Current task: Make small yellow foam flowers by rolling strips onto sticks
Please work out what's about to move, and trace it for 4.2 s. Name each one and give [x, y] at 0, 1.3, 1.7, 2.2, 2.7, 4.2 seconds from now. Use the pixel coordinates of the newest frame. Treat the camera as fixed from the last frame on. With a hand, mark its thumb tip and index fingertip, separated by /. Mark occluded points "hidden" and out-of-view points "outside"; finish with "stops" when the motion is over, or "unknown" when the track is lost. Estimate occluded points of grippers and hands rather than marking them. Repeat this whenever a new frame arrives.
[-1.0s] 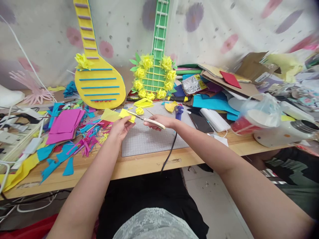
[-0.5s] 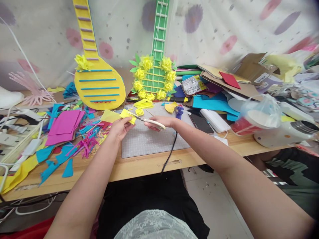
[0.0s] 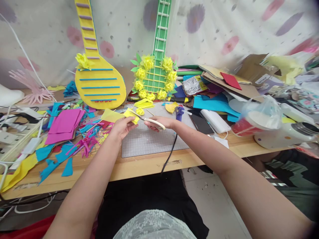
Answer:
white-handled scissors: [149, 120] [143, 121] [140, 121] [140, 120] [144, 120] [146, 121]
yellow foam strip: [131, 116] [126, 119] [123, 119] [123, 120] [122, 118] [129, 118]
left hand: [135, 118]/[134, 117] [130, 120]/[130, 118] [127, 120]/[126, 118] [128, 123]/[127, 121] [128, 120]/[127, 117] [133, 120]/[133, 119]
right hand: [142, 124]/[151, 128] [138, 126]/[149, 127] [135, 125]/[145, 126] [134, 124]/[145, 126] [141, 125]/[150, 127] [142, 126]/[151, 126]

